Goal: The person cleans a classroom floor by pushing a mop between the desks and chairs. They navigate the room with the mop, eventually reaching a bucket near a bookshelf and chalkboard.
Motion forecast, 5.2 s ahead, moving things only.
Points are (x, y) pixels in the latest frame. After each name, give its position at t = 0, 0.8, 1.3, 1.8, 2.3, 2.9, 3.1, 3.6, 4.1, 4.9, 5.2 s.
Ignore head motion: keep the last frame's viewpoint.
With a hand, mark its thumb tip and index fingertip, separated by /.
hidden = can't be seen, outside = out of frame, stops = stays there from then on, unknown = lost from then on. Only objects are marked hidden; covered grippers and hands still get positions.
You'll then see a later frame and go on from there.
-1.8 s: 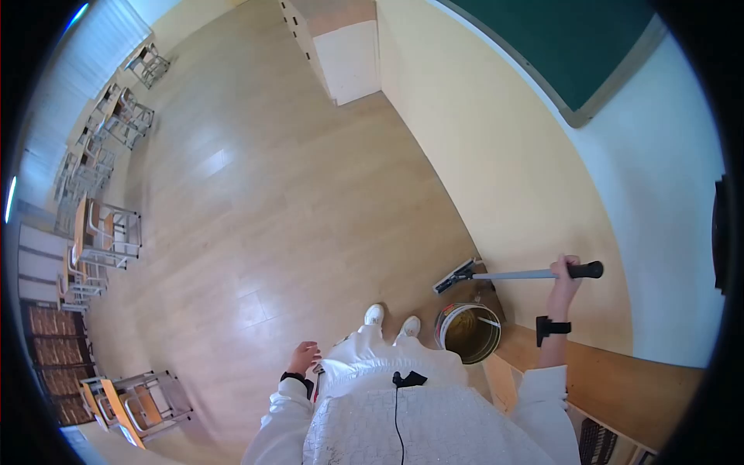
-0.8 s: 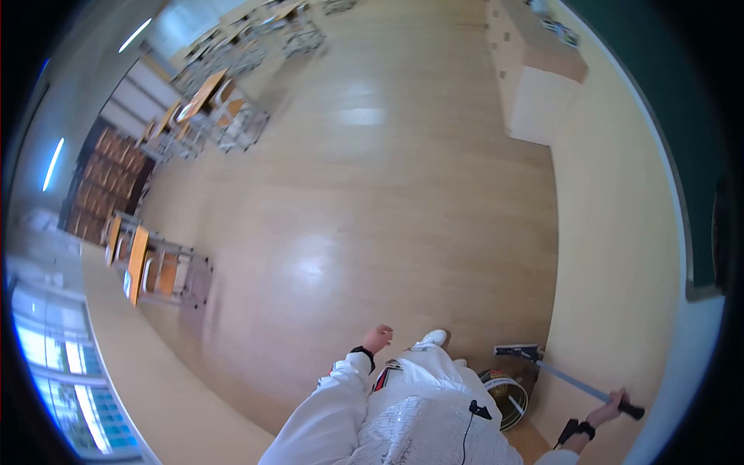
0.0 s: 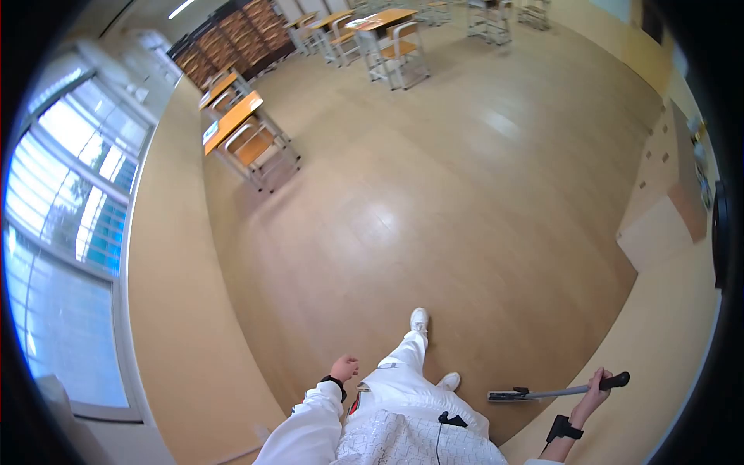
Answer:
flat mop with gray pole and black grip: (556, 393) (441, 132) (369, 63) (321, 49) (307, 46) (328, 62) (334, 67) (350, 95) (341, 85) (308, 67) (310, 73)
left hand: (357, 364)/(357, 362) (319, 279)/(322, 280) (315, 223)/(317, 228) (304, 194)/(307, 197) (288, 131)/(290, 134) (298, 130)/(300, 133) (297, 105)/(299, 108) (289, 148)/(290, 152) (291, 128)/(293, 130) (278, 111)/(279, 113) (271, 109)/(272, 111)
right hand: (602, 370)/(598, 376) (485, 92)/(488, 91) (381, 41)/(382, 38) (326, 35)/(328, 34) (310, 36)/(311, 35) (341, 60)/(339, 57) (349, 61)/(348, 63) (375, 95)/(378, 95) (362, 80)/(365, 78) (321, 69)/(323, 68) (324, 71)/(326, 71)

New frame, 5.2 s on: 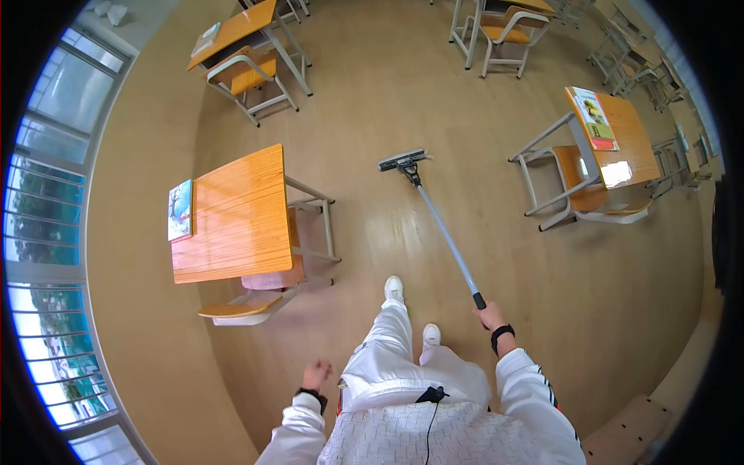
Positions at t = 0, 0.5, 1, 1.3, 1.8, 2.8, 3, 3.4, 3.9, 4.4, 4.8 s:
flat mop with gray pole and black grip: (445, 232) (436, 232) (471, 324) (474, 340) (471, 290) (375, 72) (368, 53) (357, 18) outside outside outside
left hand: (327, 361)/(329, 365) (344, 314)/(346, 313) (348, 377)/(349, 376) (359, 372)/(360, 368) (349, 370)/(349, 366) (291, 150)/(292, 148) (287, 121)/(288, 121) (268, 105)/(269, 109) (271, 73)/(273, 76) (304, 7)/(306, 11) outside/(317, 1)
right hand: (476, 311)/(481, 311) (463, 319)/(467, 316) (492, 413)/(494, 411) (488, 429)/(490, 428) (492, 369)/(496, 372) (397, 112)/(404, 113) (386, 88)/(391, 88) (366, 43)/(370, 41) (360, 16)/(363, 14) outside outside

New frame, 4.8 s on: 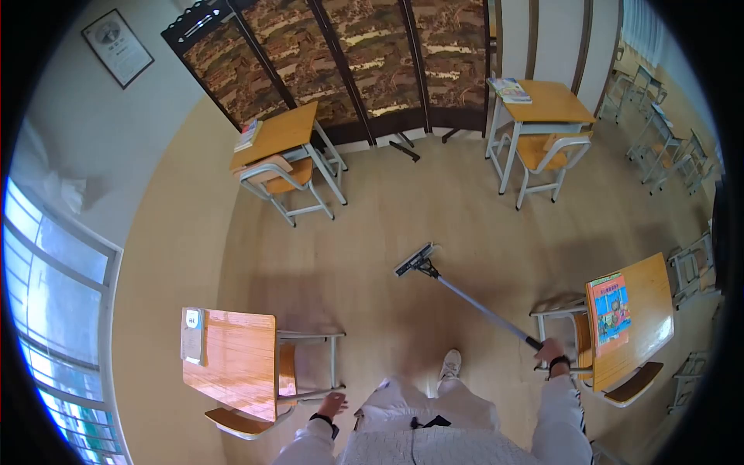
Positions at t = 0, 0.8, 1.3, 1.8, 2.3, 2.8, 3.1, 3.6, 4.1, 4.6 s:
flat mop with gray pole and black grip: (478, 305) (481, 234) (506, 212) (523, 210) (451, 195) (370, 205) (325, 211) (263, 210) (223, 218) (188, 221)
left hand: (345, 395)/(347, 398) (420, 283)/(421, 288) (456, 265)/(456, 268) (517, 262)/(514, 267) (524, 281)/(520, 287) (444, 268)/(443, 272) (381, 267)/(381, 270) (346, 251)/(352, 255) (292, 243)/(296, 248) (213, 249)/(216, 252)
right hand: (536, 358)/(542, 351) (566, 240)/(571, 234) (580, 201)/(582, 197) (594, 196)/(594, 192) (503, 194)/(507, 189) (427, 194)/(430, 188) (373, 200)/(377, 195) (296, 199)/(300, 195) (248, 200)/(250, 198) (200, 190)/(200, 186)

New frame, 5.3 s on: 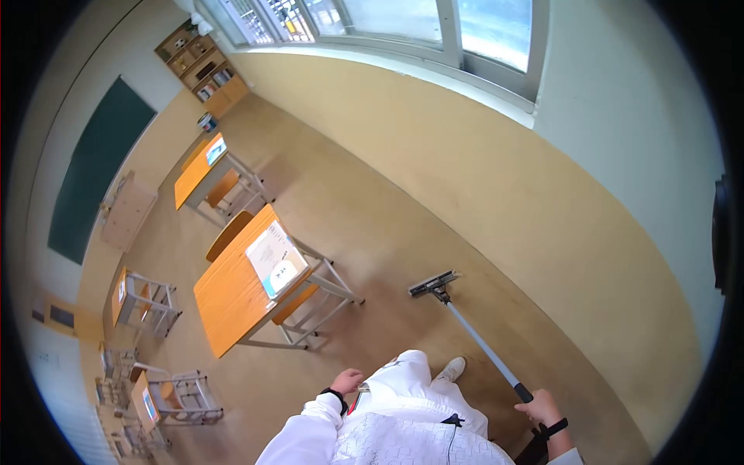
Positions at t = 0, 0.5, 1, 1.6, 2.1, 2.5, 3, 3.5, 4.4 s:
flat mop with gray pole and black grip: (478, 338) (489, 318) (525, 329) (535, 339) (446, 256) (374, 214) (330, 162) (303, 136) (268, 112)
left hand: (361, 376)/(362, 375) (409, 334)/(408, 334) (440, 378)/(438, 377) (471, 398)/(466, 397) (430, 404)/(429, 404) (359, 317)/(356, 317) (334, 187)/(335, 189) (287, 172)/(289, 175) (251, 154)/(253, 157)
right hand: (518, 409)/(530, 410) (547, 382)/(560, 376) (587, 377)/(594, 371) (592, 390)/(596, 388) (499, 294)/(506, 295) (411, 246)/(417, 248) (356, 185)/(360, 186) (319, 153)/(322, 154) (283, 115)/(286, 114)

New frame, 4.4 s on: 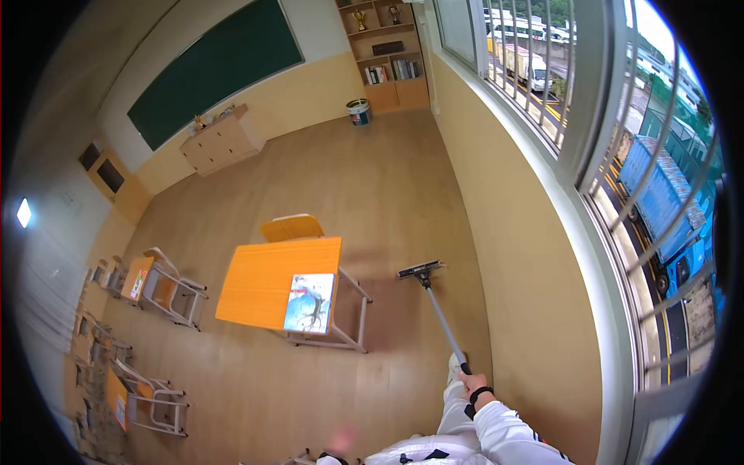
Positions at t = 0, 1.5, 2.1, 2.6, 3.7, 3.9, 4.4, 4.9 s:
flat mop with gray pole and black grip: (443, 322) (400, 145) (374, 124) (343, 113) (320, 104) (312, 90) (325, 102) (330, 106)
left hand: (354, 431)/(354, 429) (371, 185)/(371, 189) (359, 172)/(361, 175) (337, 157)/(338, 160) (303, 132)/(304, 136) (298, 126)/(298, 129) (308, 130)/(309, 133) (339, 155)/(341, 158)
right hand: (460, 373)/(464, 379) (428, 158)/(432, 158) (392, 133)/(396, 133) (349, 122)/(351, 122) (325, 107)/(325, 109) (316, 90)/(316, 90) (339, 105)/(340, 104) (350, 101)/(351, 99)

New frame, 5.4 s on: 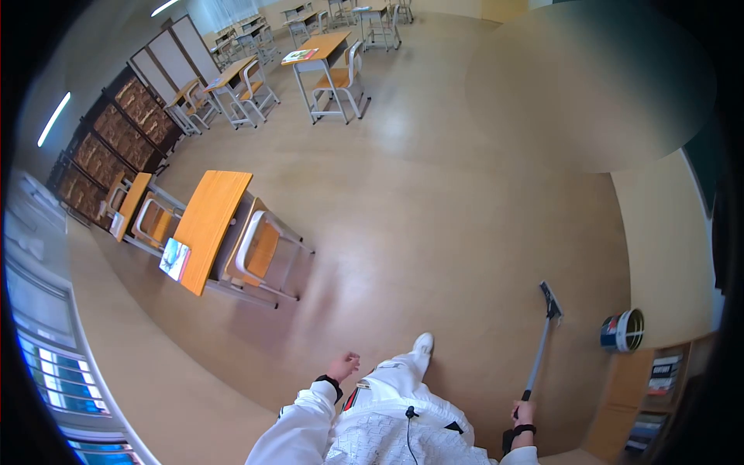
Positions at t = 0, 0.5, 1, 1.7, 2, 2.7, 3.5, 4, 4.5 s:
flat mop with gray pole and black grip: (541, 350) (442, 372) (338, 360) (328, 387) (331, 372) (330, 235) (378, 115) (385, 81) (400, 53)
left hand: (357, 359)/(358, 358) (301, 403)/(302, 400) (226, 368)/(229, 369) (216, 373)/(220, 371) (207, 371)/(210, 372) (243, 265)/(249, 263) (287, 164)/(288, 166) (307, 117)/(307, 120) (320, 92)/(320, 96)
right hand: (515, 403)/(518, 403) (421, 455)/(426, 456) (339, 442)/(342, 442) (303, 464)/outside (299, 450)/(301, 453) (316, 299)/(318, 306) (372, 148)/(375, 150) (382, 101)/(385, 102) (396, 68)/(398, 68)

